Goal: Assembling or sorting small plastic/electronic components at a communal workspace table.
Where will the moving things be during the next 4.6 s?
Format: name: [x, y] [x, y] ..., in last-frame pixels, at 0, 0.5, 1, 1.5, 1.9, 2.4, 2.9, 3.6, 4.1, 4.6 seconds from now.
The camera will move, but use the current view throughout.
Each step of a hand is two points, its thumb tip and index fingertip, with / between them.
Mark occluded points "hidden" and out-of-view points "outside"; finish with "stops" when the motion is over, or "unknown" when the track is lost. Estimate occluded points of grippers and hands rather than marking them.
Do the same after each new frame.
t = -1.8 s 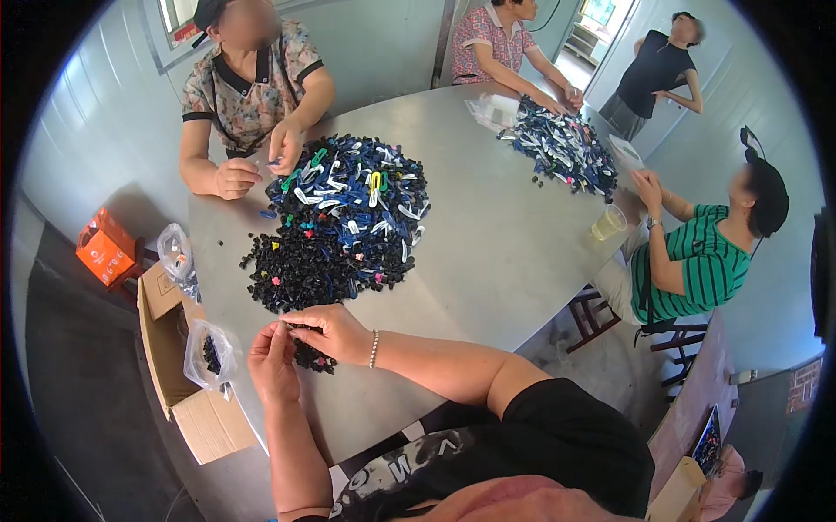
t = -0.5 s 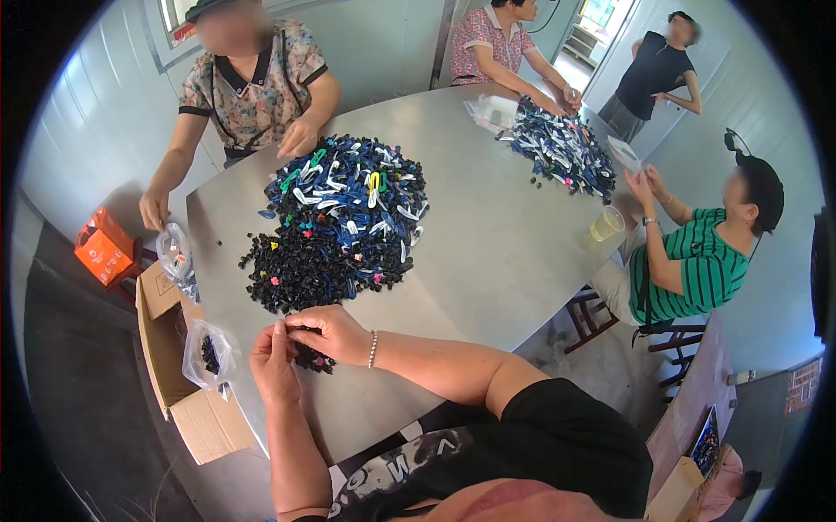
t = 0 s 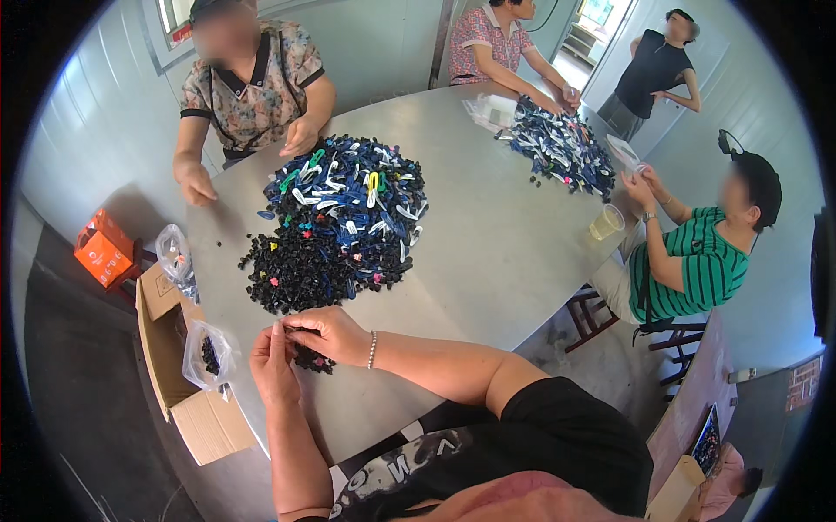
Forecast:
small bunch of black clips: [283, 325] [285, 325] [284, 325] [287, 323] [286, 323] [288, 322] [287, 323] [287, 323] [282, 328] [258, 317]
left hand: [274, 325]/[288, 329] [277, 325]/[288, 329] [277, 325]/[287, 328] [281, 325]/[292, 329] [279, 326]/[291, 331] [282, 325]/[289, 329] [282, 326]/[289, 330] [281, 326]/[289, 333] [276, 329]/[283, 330] [261, 323]/[257, 317]
right hand: [292, 337]/[281, 323] [294, 335]/[284, 324] [295, 334]/[286, 322] [296, 335]/[287, 324] [293, 338]/[285, 324] [296, 335]/[289, 324] [296, 333]/[289, 321] [296, 334]/[289, 322] [293, 336]/[286, 325] [303, 322]/[297, 317]

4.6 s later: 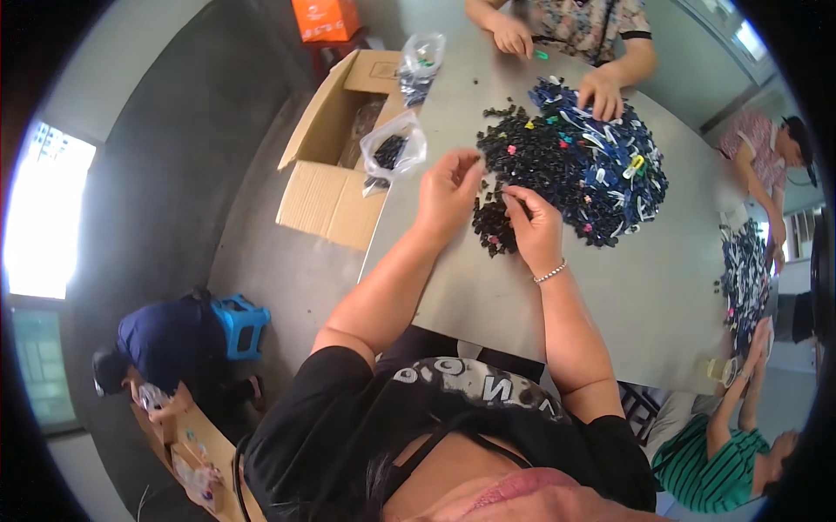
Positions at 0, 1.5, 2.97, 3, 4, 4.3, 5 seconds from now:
small bunch of black clips: [478, 159] [401, 143] hidden hidden hidden hidden hidden
left hand: [478, 165]/[476, 158] [417, 142]/[412, 131] [478, 192]/[482, 182] [477, 190]/[482, 181] [492, 188]/[496, 184] [487, 188]/[494, 184] [497, 199]/[500, 200]

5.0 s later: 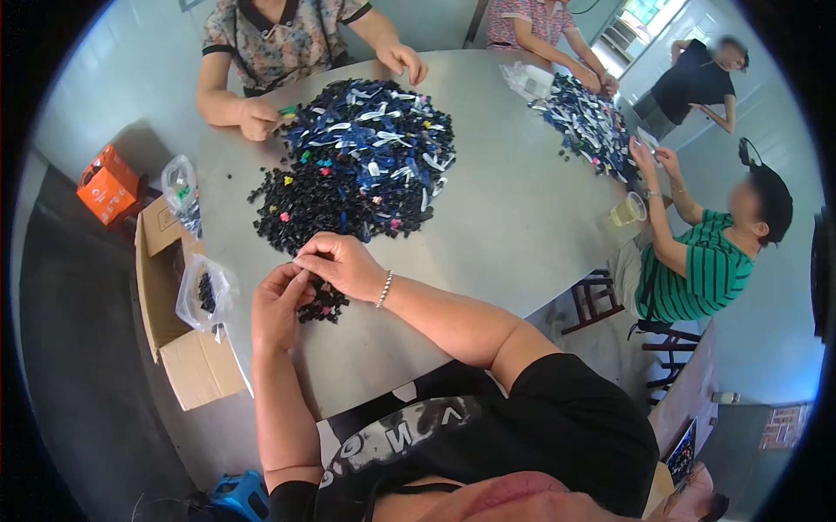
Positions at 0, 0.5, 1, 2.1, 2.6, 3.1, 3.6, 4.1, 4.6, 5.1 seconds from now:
left hand: [302, 271]/[307, 269] [293, 272]/[304, 272] [282, 271]/[293, 270] stops
right hand: [299, 259]/[301, 261] [295, 265]/[295, 268] [296, 278]/[292, 272] stops

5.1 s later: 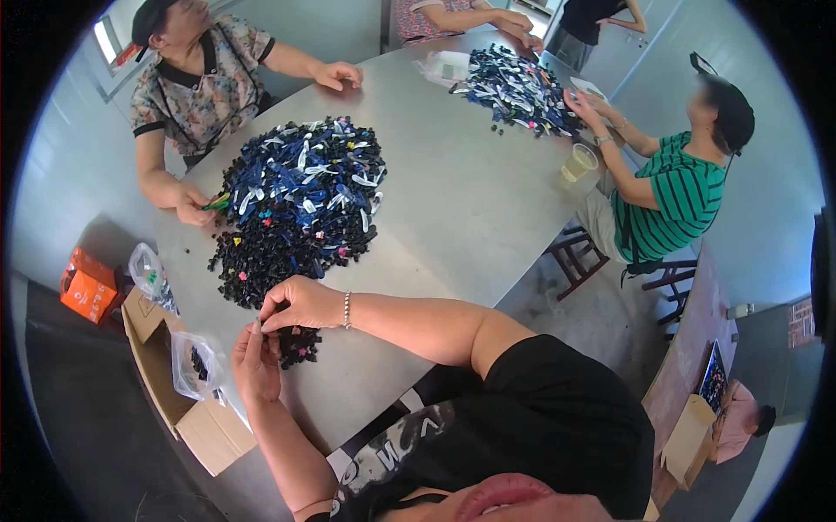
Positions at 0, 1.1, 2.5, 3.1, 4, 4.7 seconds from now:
small bunch of black clips: [261, 325] [279, 321] hidden hidden hidden hidden
small pile of black clips: [298, 343] [298, 343] [298, 343] [298, 343] [286, 328] [287, 319]
left hand: [253, 323]/[262, 322] [271, 320]/[283, 327] [198, 355]/[196, 351] [201, 358]/[202, 355] [279, 295]/[247, 283] [266, 294]/[240, 286]
right hand: [265, 331]/[265, 327] [282, 322]/[280, 321] [269, 291]/[270, 289] [271, 272]/[270, 271] [274, 287]/[273, 284] [279, 280]/[273, 276]

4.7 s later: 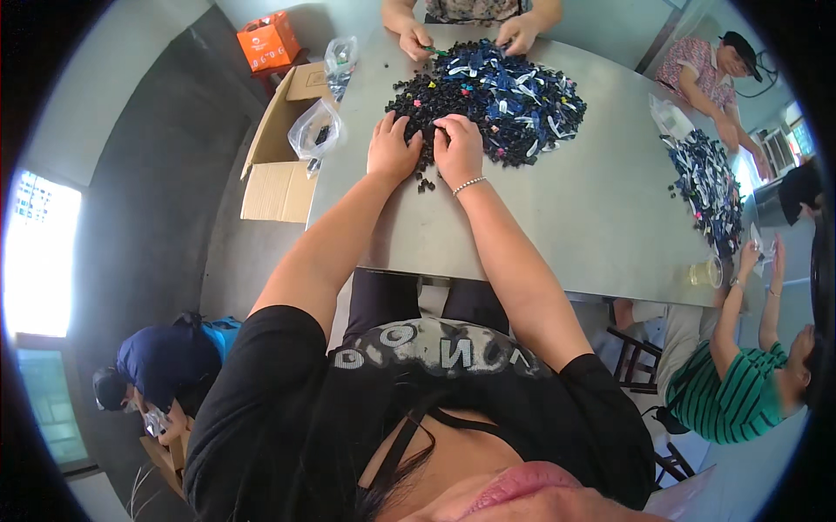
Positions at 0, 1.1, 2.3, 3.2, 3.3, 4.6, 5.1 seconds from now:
large pile of black clips: [428, 110] [435, 118] [433, 122] [447, 117] [436, 118] [422, 137] [429, 151]
left hand: [418, 135]/[404, 116] [424, 138]/[410, 116] [420, 91]/[420, 79] [425, 137]/[403, 115] [436, 141]/[411, 118] [421, 140]/[425, 125] [427, 132]/[434, 122]
right hand: [438, 130]/[438, 124] [481, 153]/[488, 134] [438, 158]/[441, 143] [456, 142]/[467, 131] [453, 145]/[463, 131] [432, 149]/[433, 138] [448, 138]/[446, 130]

